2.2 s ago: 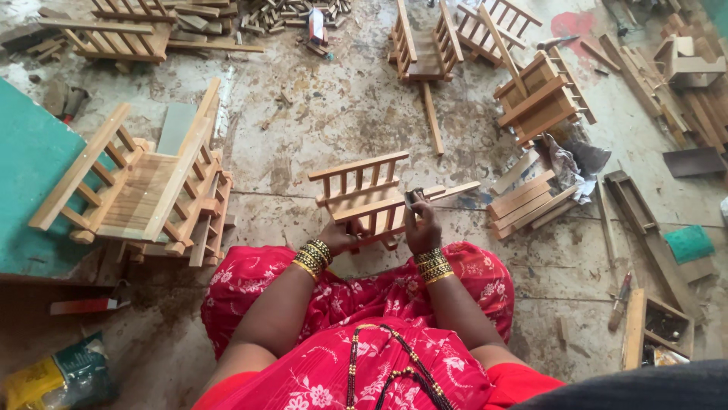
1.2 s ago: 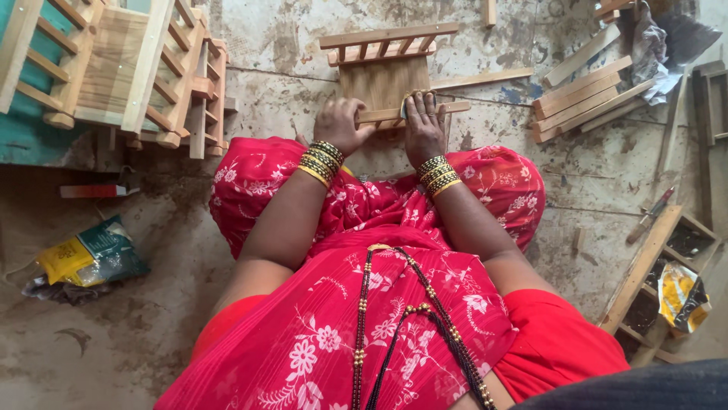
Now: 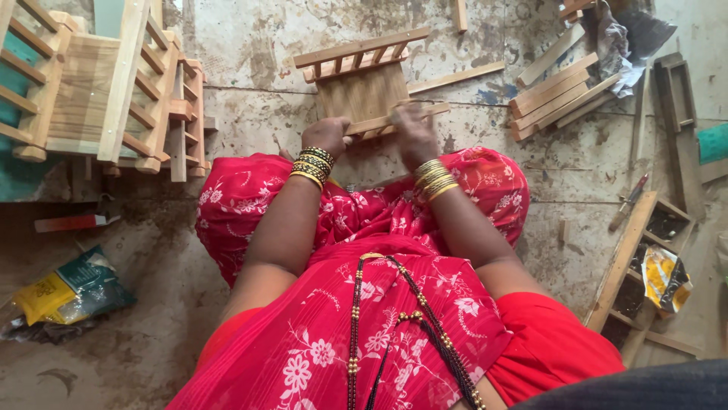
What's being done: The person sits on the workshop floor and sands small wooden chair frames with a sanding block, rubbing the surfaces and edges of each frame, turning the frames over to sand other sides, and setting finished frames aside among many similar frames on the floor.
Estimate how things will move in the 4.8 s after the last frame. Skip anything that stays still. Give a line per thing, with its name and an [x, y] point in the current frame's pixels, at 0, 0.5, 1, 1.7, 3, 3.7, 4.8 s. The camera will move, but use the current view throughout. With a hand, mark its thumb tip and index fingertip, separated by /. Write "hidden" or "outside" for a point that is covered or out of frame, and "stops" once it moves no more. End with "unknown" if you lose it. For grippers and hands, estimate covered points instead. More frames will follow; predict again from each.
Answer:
small dark sanding block: [404, 110] [357, 119] [382, 105] hidden [436, 104] [415, 107] [436, 102]
left hand: [353, 141]/[348, 133] [349, 125]/[351, 118] [356, 128]/[354, 119] [358, 127]/[348, 114] [349, 141]/[346, 121] [350, 140]/[346, 122] [355, 144]/[353, 138]
right hand: [405, 128]/[395, 111] [359, 128]/[354, 110] [382, 119]/[373, 112] [431, 105]/[433, 82] [424, 128]/[427, 98] [411, 128]/[414, 102] [434, 125]/[427, 95]

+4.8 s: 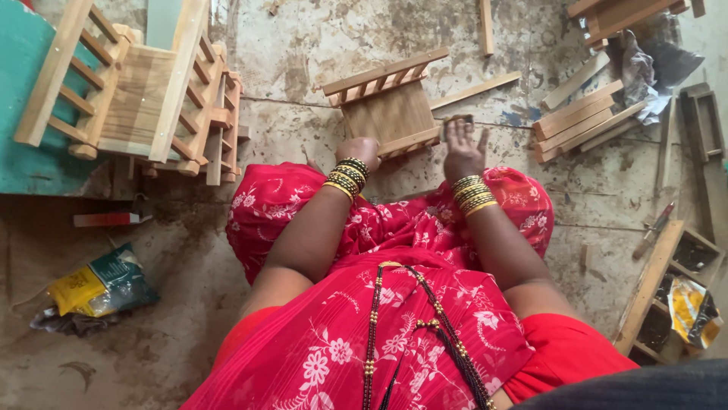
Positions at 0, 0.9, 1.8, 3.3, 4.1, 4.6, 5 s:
small wooden frame with slatted rails and a long pole: [388, 112] [388, 112] [390, 122] [420, 116] [415, 113] stops
small dark sanding block: [458, 122] [489, 128] [480, 125] hidden hidden hidden hidden
left hand: [377, 159]/[375, 153] [387, 158]/[377, 146] [362, 98]/[346, 106] [423, 135]/[404, 129] [415, 133]/[396, 124] [413, 139]/[398, 121] [401, 131]/[388, 117]
right hand: [455, 144]/[450, 115] [482, 140]/[489, 113] [484, 127]/[485, 119] [463, 75]/[462, 76] [473, 51]/[459, 40] [506, 39]/[509, 8] [477, 63]/[481, 33]

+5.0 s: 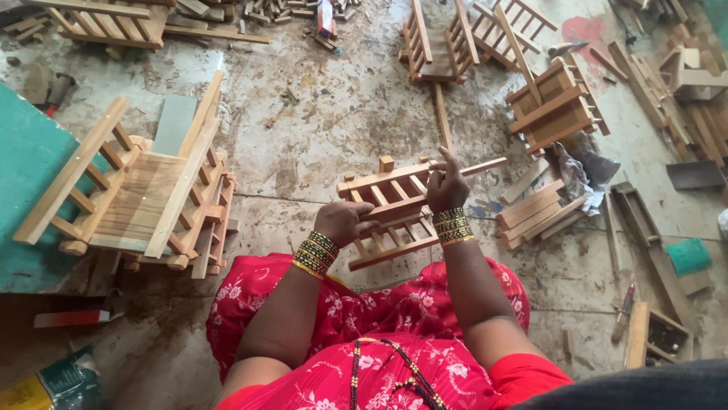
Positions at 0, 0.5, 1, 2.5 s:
left hand: [380, 225]/[368, 214] [381, 221]/[377, 215] [375, 225]/[371, 217] [367, 214]/[361, 210]
right hand: [441, 170]/[442, 148] [428, 186]/[422, 171] [460, 165]/[453, 155] [406, 159]/[400, 152]

